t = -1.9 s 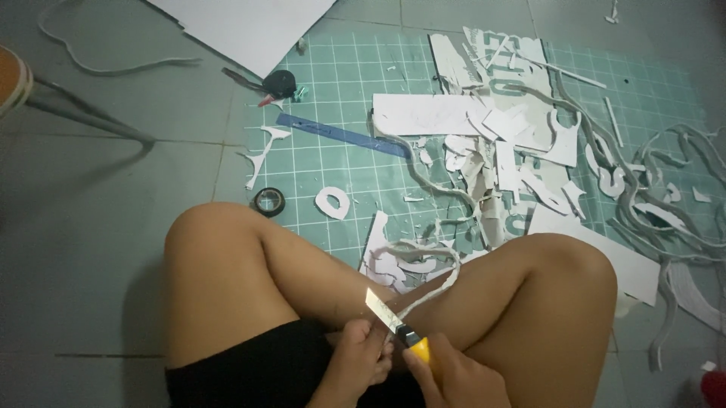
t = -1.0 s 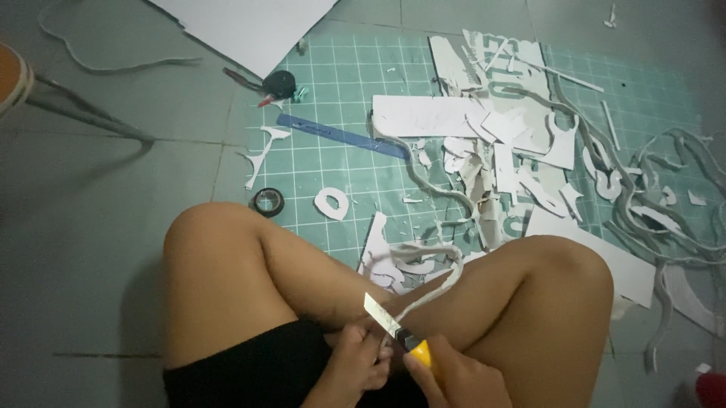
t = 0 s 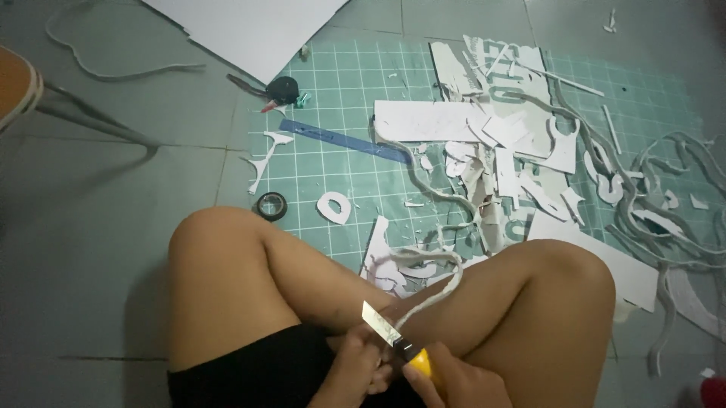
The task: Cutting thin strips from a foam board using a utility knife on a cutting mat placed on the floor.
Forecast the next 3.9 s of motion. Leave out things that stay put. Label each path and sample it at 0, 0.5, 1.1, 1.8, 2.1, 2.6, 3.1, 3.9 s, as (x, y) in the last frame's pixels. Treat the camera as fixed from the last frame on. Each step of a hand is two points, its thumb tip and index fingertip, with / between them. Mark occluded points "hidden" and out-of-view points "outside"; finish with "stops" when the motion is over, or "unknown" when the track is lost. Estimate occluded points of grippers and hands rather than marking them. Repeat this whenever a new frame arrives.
yellow utility knife: (408, 351) (410, 349) (415, 338) (419, 334) (411, 346) (408, 356) (422, 329) (412, 344)
left hand: (385, 342)/(393, 337) (386, 336)/(392, 337) (382, 317)/(385, 346) (387, 322)/(391, 348) (378, 326)/(378, 349) (377, 350)/(384, 350) (385, 328)/(391, 354) (386, 337)/(391, 350)
right hand: (414, 373)/(426, 357) (414, 370)/(428, 361) (419, 362)/(433, 352) (422, 360)/(439, 360) (416, 370)/(432, 353) (411, 375)/(428, 369) (425, 355)/(437, 339) (417, 369)/(431, 360)

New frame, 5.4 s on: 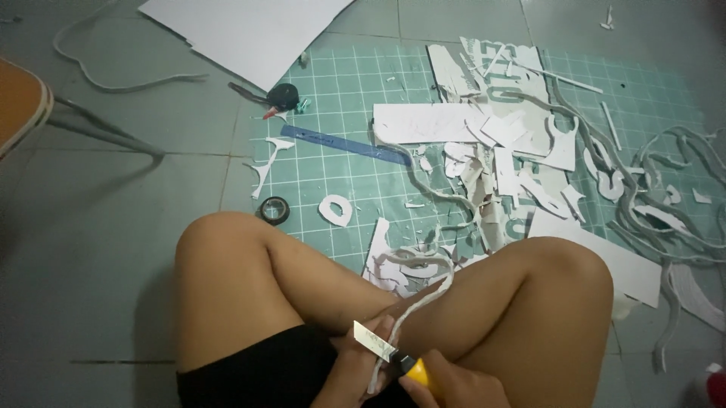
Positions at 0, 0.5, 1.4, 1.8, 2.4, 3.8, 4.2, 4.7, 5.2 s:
yellow utility knife: (406, 363) (407, 358) (417, 349) (410, 355) (412, 350) (424, 328) (411, 355) (422, 334) (410, 353)
right hand: (407, 383)/(428, 373) (407, 376)/(428, 372) (419, 374)/(435, 358) (412, 378)/(428, 354) (411, 366)/(430, 364) (424, 354)/(441, 351) (417, 382)/(425, 351) (421, 365)/(435, 354) (415, 371)/(423, 355)

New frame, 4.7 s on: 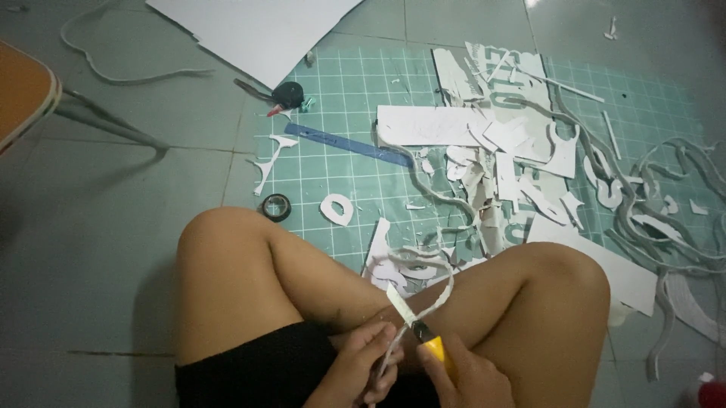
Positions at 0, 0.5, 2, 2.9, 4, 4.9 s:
yellow utility knife: (424, 334) (412, 354) (413, 347) (413, 347) (405, 357) (405, 353)
left hand: (387, 330)/(391, 349) (386, 338)/(392, 343) (384, 332)/(388, 350) (384, 338)/(392, 341) (380, 332)/(391, 333) (379, 335)/(391, 332)
right hand: (423, 366)/(436, 355) (417, 372)/(424, 355) (418, 371)/(429, 360) (414, 367)/(426, 361) (409, 378)/(421, 363) (408, 374)/(417, 354)

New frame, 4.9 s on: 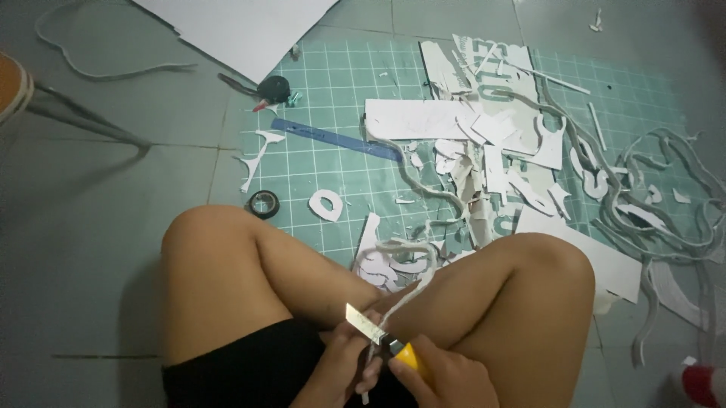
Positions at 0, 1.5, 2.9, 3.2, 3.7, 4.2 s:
yellow utility knife: (396, 347) (403, 336) (398, 350) (406, 331) (400, 340) (402, 343)
right hand: (399, 367)/(408, 347) (407, 355)/(421, 351) (400, 369)/(407, 337) (407, 352)/(420, 354) (406, 363)/(419, 350) (407, 366)/(417, 353)

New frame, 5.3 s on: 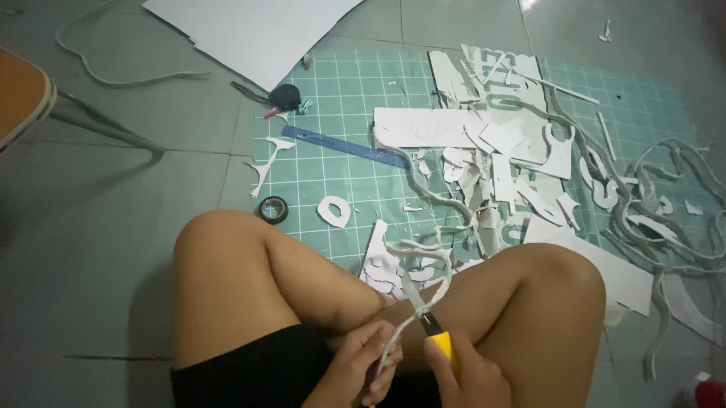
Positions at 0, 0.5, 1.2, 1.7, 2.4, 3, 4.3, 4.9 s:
yellow utility knife: (432, 328) (409, 349) (413, 342) (416, 334) (414, 336) (405, 346) (375, 243) (380, 233)
long thin curved foam strip: (447, 278) (445, 277) (443, 279) (443, 278) (442, 277) (442, 278) (403, 194) (401, 191)
left hand: (381, 322)/(392, 347) (380, 333)/(391, 335) (379, 328)/(387, 343) (379, 326)/(390, 341) (378, 321)/(386, 344) (381, 327)/(385, 341) (352, 240)/(356, 243) (350, 226)/(356, 238)
right hand: (428, 353)/(440, 348) (412, 373)/(424, 349) (414, 365)/(431, 357) (417, 359)/(428, 348) (417, 358)/(430, 352) (407, 371)/(423, 356) (372, 253)/(391, 255) (375, 245)/(395, 253)

